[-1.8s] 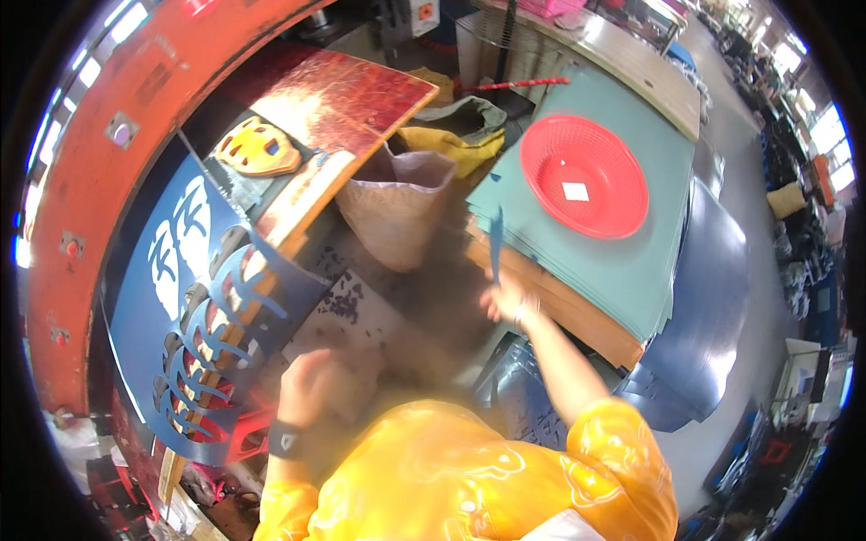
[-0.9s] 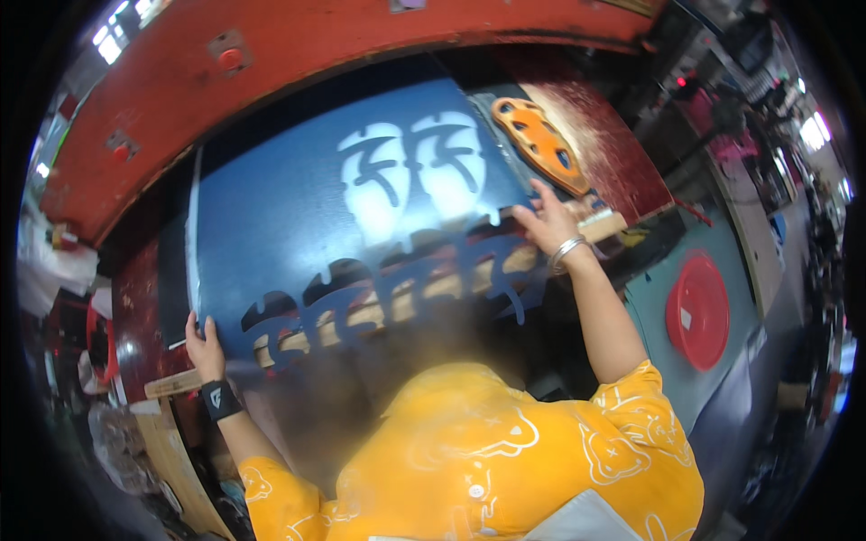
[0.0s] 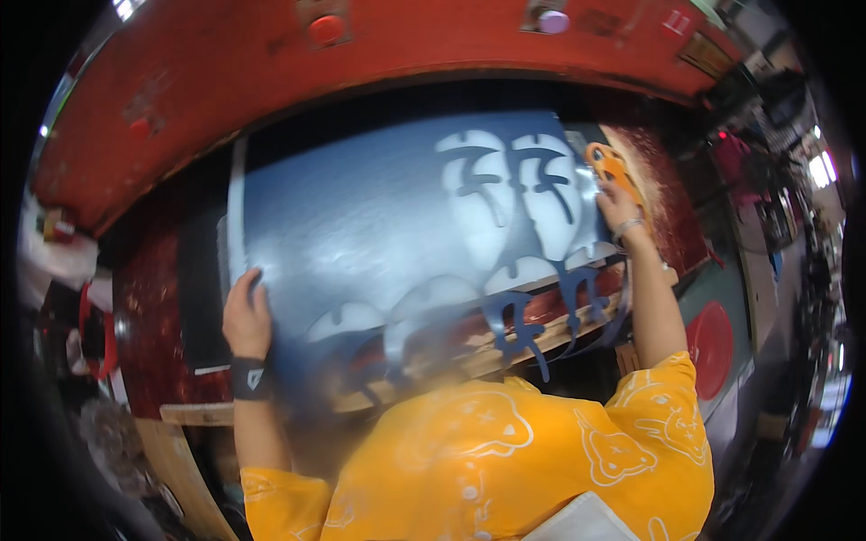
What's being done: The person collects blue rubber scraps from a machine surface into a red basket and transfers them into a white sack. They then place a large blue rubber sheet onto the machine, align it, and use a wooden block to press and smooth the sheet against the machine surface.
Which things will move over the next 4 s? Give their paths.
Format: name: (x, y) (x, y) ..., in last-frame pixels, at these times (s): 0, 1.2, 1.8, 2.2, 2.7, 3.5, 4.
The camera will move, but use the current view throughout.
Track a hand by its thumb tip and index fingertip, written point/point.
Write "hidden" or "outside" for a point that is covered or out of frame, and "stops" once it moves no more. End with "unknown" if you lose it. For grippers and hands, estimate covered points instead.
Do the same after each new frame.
large blue rubber sheet: (413, 243) (394, 245) (378, 228) (378, 221) (393, 274) (396, 274) (426, 295)
orange wooden cutting die block: (616, 173) (565, 231) (289, 194) (287, 195) (293, 225) (303, 245) (303, 245)
left hand: (259, 289)/(253, 272) (303, 308)/(275, 279) (313, 304)/(283, 276) (304, 295)/(270, 263) (298, 310)/(269, 277) (311, 378)/(303, 358) (296, 354)/(287, 336)
right hand: (595, 193)/(598, 181) (624, 247)/(559, 202) (296, 247)/(298, 195) (305, 256)/(295, 204) (318, 244)/(324, 190) (398, 244)/(413, 203) (672, 119)/(706, 128)

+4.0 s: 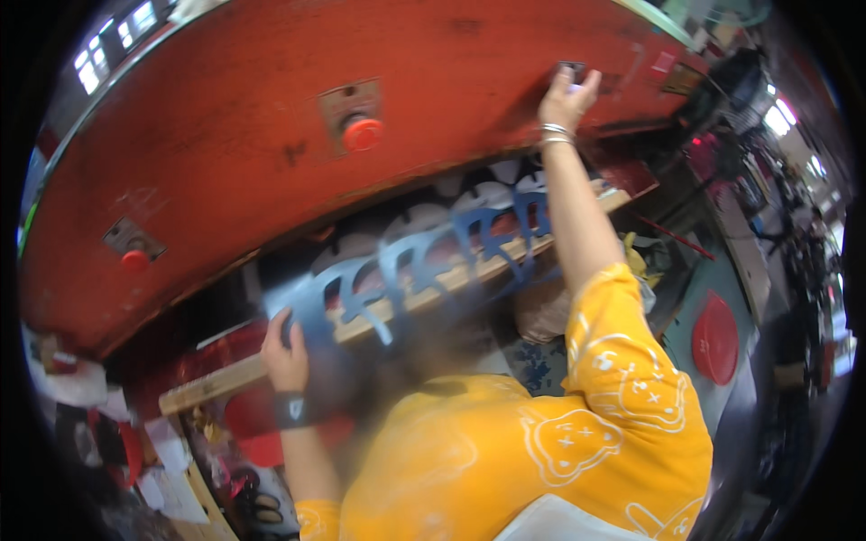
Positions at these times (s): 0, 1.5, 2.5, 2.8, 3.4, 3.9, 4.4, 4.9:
large blue rubber sheet: (413, 257) (419, 325) (434, 357) (434, 357) (440, 281) (461, 246) (439, 256) (408, 257)
orange wooden cutting die block: (308, 210) (308, 210) (430, 283) (420, 269) (401, 231) stops
left hand: (295, 325)/(287, 309) (349, 403)/(322, 371) (364, 387)/(353, 370) (362, 382)/(358, 371) (417, 377)/(409, 373) (383, 309)/(377, 309) (354, 320)/(346, 320) (366, 345)/(358, 350)
right hand: (565, 72)/(599, 75) (402, 319)/(394, 256) (438, 334)/(425, 272) (435, 338)/(419, 286) (550, 115)/(586, 98) (526, 204)/(533, 185) (452, 292)/(463, 271) (453, 267)/(461, 254)

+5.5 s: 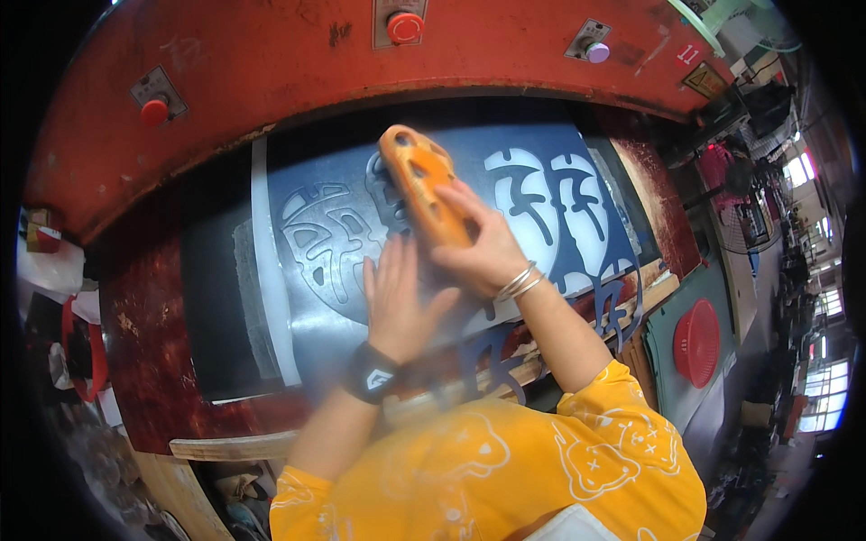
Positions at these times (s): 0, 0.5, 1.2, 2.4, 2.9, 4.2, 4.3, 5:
large blue rubber sheet: (433, 264) (433, 264) (433, 264) (464, 252) (463, 217) (463, 217) (463, 217) (463, 224)
orange wooden cutting die block: (426, 189) (547, 196) (585, 203) stops
blue perforated rubber cutout: (392, 196) (392, 196) (433, 215) (284, 93) (337, 241) (289, 192) (292, 190) (288, 180)
blue perforated rubber cutout: (329, 250) (329, 250) (329, 250) (329, 250) (329, 250) (302, 202) (305, 200) (309, 192)
left hand: (453, 293)/(403, 239) (426, 276)/(414, 232) (438, 294)/(441, 262) (237, 94)/(251, 87) (375, 318)/(365, 289) (292, 186)/(311, 185) (293, 187)/(309, 185) (307, 186)/(319, 178)
right hand: (440, 254)/(441, 187) (558, 225)/(547, 179) (494, 269)/(480, 245) (469, 198)/(480, 205) (422, 267)/(423, 223) (391, 269)/(372, 239) (391, 286)/(375, 254) (336, 220)/(342, 212)

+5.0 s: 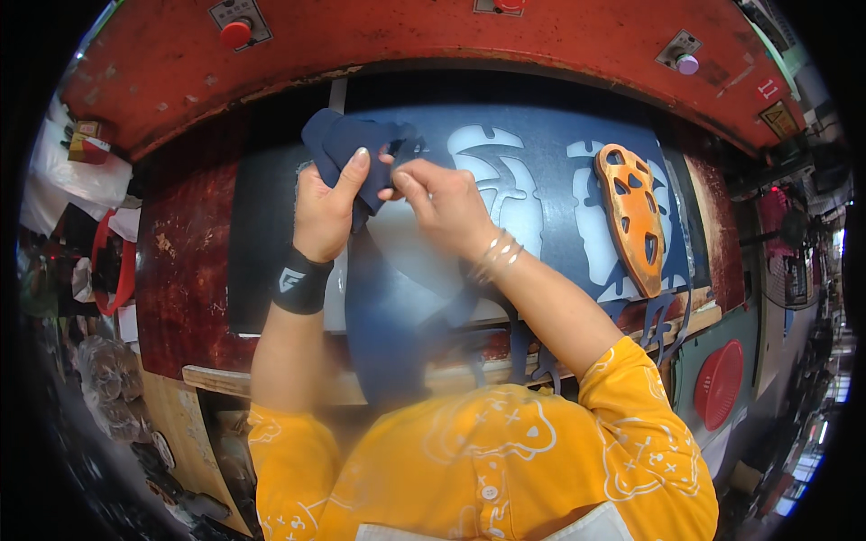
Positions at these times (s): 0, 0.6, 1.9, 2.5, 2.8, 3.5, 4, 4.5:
large blue rubber sheet: (507, 216) (486, 224) (493, 202) (505, 205) (505, 205) (505, 205) (520, 209) (513, 254)
orange wooden cutting die block: (631, 216) (631, 216) (631, 216) (631, 216) (631, 216) (618, 188) (697, 210) (658, 223)
blue perforated rubber cutout: (346, 146) (195, 96) (175, 302) (156, 338) (128, 261) (235, 271) stops
blue perforated rubber cutout: (365, 160) (217, 122) (188, 326) (188, 326) (188, 326) hidden hidden hidden
left hand: (364, 154)/(377, 148) (159, 109)/(172, 104) (129, 265)/(137, 250) (120, 279)/(133, 283) (146, 283)/(133, 269) (535, 318)/(571, 276) (584, 287)/(610, 266) (593, 409)/(596, 395)
right hand: (387, 190)/(394, 183) (486, 188)/(481, 195) (500, 180)/(498, 184) (494, 173)/(498, 150) (372, 243)/(356, 215) (601, 239)/(624, 185) (710, 209)/(690, 166) (664, 244)/(645, 185)

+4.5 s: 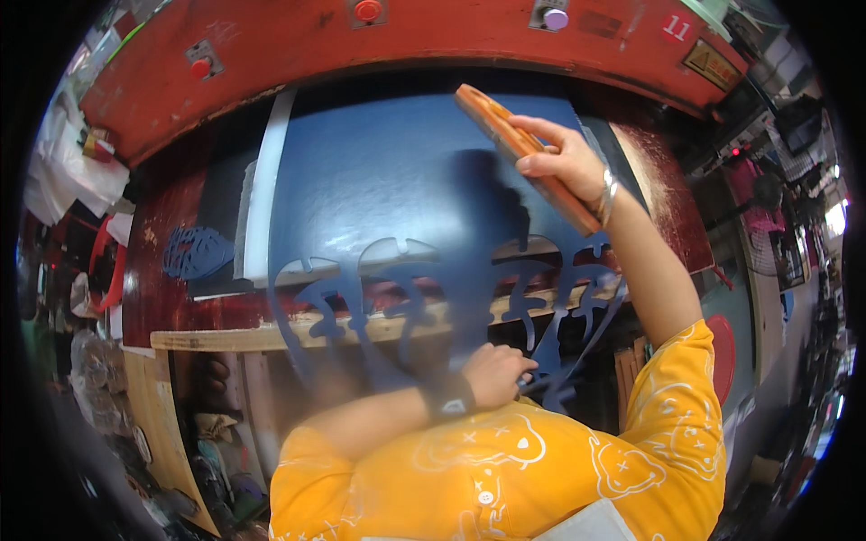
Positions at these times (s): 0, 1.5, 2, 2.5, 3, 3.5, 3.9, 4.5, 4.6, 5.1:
large blue rubber sheet: (433, 237) (407, 210) (376, 214) (373, 181) (376, 192) (410, 237) (410, 269) (410, 273) (409, 274) (396, 332)
orange wooden cutting die block: (525, 156) (443, 150) (358, 159) (327, 161) (334, 187) stops
left hand: (523, 383)/(528, 370) (300, 247)/(295, 220) (304, 259)/(296, 235) (306, 257)/(295, 237) (289, 277)/(281, 264) (337, 311)/(327, 305) (333, 296)/(322, 296) (328, 287)/(319, 293) (329, 287)/(319, 292) (332, 364)/(329, 368)
right hand: (522, 165)/(509, 127) (443, 206)/(449, 143) (352, 208)/(356, 156) (318, 213)/(317, 168) (404, 221)/(411, 176) (499, 168)/(531, 139) (649, 159)/(687, 160) (462, 309)/(473, 260) (460, 307)/(479, 256) (427, 336)/(440, 279)

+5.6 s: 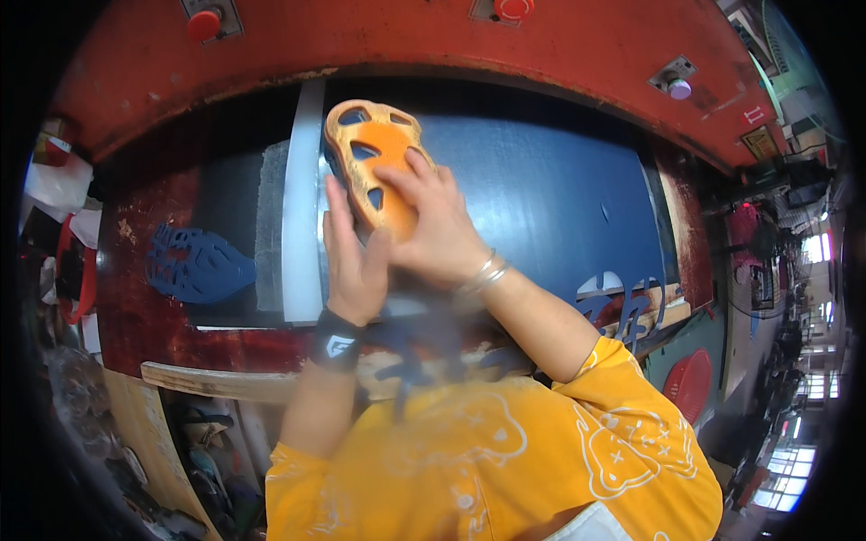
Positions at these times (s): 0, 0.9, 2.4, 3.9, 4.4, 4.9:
large blue rubber sheet: (501, 230) (501, 230) (504, 156) (506, 224) (541, 225) (535, 234)
orange wooden cutting die block: (379, 169) (465, 158) hidden (539, 157) (565, 169) (565, 169)
left hand: (382, 228)/(337, 178) (405, 254)/(384, 209) (431, 168)/(413, 167) (485, 241)/(460, 189) (498, 256)/(495, 226) (512, 278)/(498, 282)
right hand: (382, 247)/(383, 173) (473, 230)/(466, 173) (548, 205)/(555, 179) (546, 210)/(546, 162) (625, 229)/(613, 219) (661, 87)/(696, 85)

